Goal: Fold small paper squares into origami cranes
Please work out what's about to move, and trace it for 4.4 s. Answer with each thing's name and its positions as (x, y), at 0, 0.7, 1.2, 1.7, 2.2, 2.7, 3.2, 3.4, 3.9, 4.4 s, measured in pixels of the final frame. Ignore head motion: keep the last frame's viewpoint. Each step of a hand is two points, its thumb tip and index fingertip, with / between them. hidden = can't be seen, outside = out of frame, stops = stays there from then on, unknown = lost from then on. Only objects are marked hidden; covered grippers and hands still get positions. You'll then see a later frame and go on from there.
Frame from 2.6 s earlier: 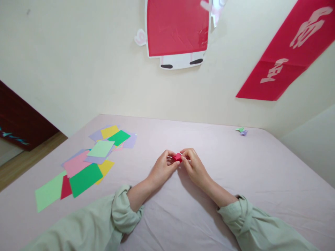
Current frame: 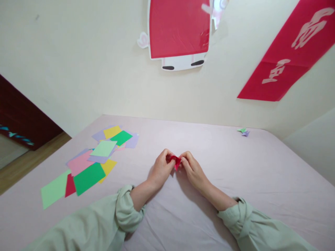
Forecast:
left hand: (174, 159)/(174, 159) (178, 159)/(177, 160) (177, 162)/(180, 162) (178, 162)/(182, 159) (178, 161)/(181, 162) (177, 161)/(181, 160) (173, 161)/(178, 161) stops

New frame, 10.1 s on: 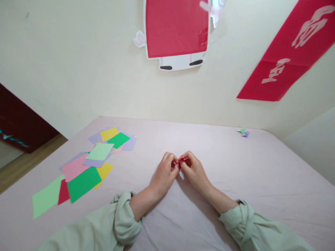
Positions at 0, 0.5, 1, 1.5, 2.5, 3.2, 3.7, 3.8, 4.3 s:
left hand: (177, 165)/(179, 165) (178, 163)/(179, 164) (176, 161)/(176, 161) (178, 162)/(178, 159) (178, 162)/(178, 157) (177, 159)/(176, 159) (178, 160)/(177, 164) stops

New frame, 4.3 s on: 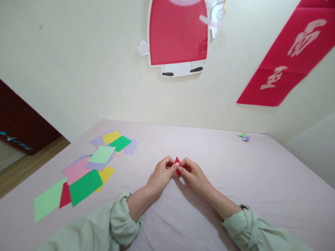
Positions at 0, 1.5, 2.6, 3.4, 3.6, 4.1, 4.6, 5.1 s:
red origami paper: (178, 167) (180, 165) (181, 159) (177, 160) (179, 161) (181, 164) (178, 162) (177, 161)
left hand: (180, 164)/(176, 169) (179, 163)/(177, 168) (175, 157)/(173, 164) (177, 161)/(176, 163) (179, 164)/(178, 166) (179, 166)/(180, 168) (177, 161)/(175, 163) (176, 162)/(172, 161)
right hand: (178, 167)/(180, 172) (182, 160)/(182, 169) (183, 163)/(185, 165) (182, 165)/(182, 164) (180, 165)/(184, 163) (182, 164)/(183, 164) (183, 166)/(182, 162) (184, 167)/(178, 166)

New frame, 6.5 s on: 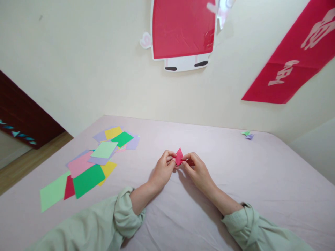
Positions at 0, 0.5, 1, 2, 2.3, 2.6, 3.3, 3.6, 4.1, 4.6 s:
left hand: (177, 159)/(176, 157) (183, 163)/(179, 159) (180, 160)/(177, 155) (182, 166)/(183, 163) (180, 164)/(183, 163) (182, 166)/(184, 163) (178, 161)/(178, 163) (178, 162)/(177, 163) (179, 162)/(179, 164) (178, 163)/(180, 166)

